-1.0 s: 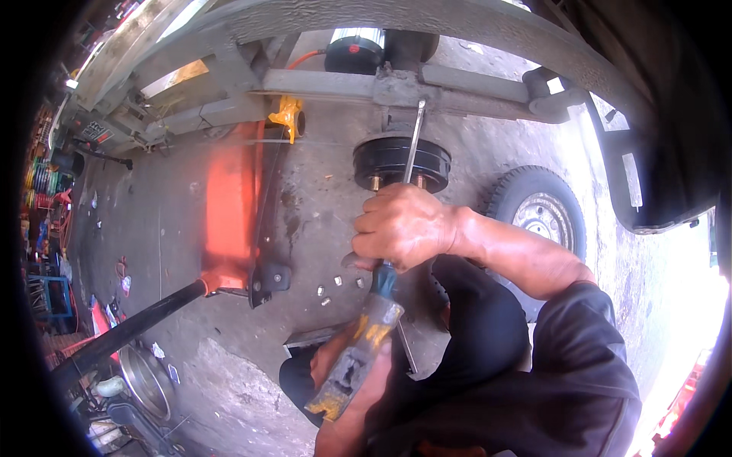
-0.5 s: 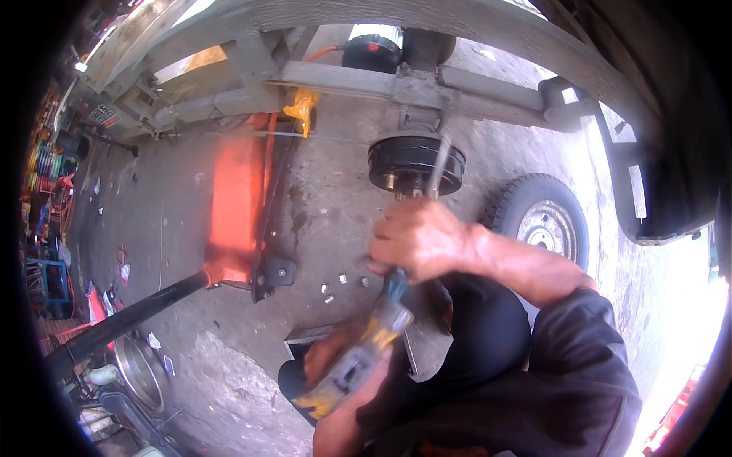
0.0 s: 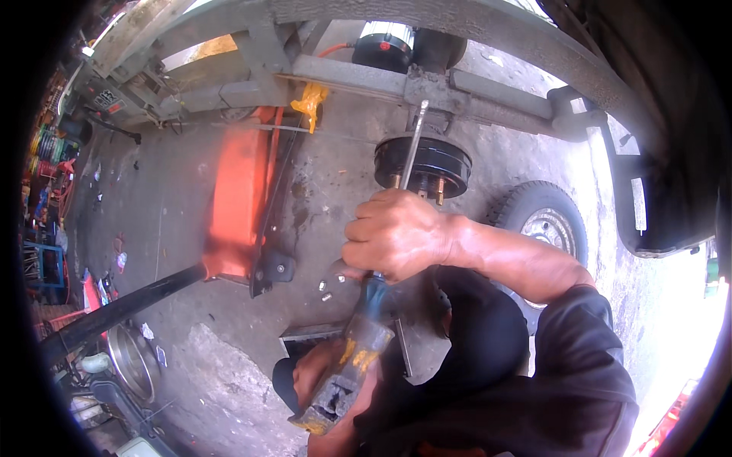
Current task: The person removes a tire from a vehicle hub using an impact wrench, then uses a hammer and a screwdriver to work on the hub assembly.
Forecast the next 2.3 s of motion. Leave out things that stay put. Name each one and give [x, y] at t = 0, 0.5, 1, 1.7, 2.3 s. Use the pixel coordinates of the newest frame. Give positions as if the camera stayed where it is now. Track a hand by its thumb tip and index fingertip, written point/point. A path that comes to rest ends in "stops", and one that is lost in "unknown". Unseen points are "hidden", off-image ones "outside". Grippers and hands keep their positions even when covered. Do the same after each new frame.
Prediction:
yellow claw hammer: [345, 377] [344, 367] [341, 369] [220, 336] [248, 339]
long screwdriver with blue-green handle: [397, 208] [393, 203] [384, 200] [294, 278] [284, 312]
left hand: [376, 354]/[339, 345] [370, 353]/[334, 337] [355, 347]/[327, 333] [245, 335]/[238, 324] [259, 339]/[250, 335]
right hand: [359, 265]/[377, 247] [352, 258]/[370, 241] [345, 252]/[368, 232] [283, 300]/[280, 283] [307, 281]/[303, 276]

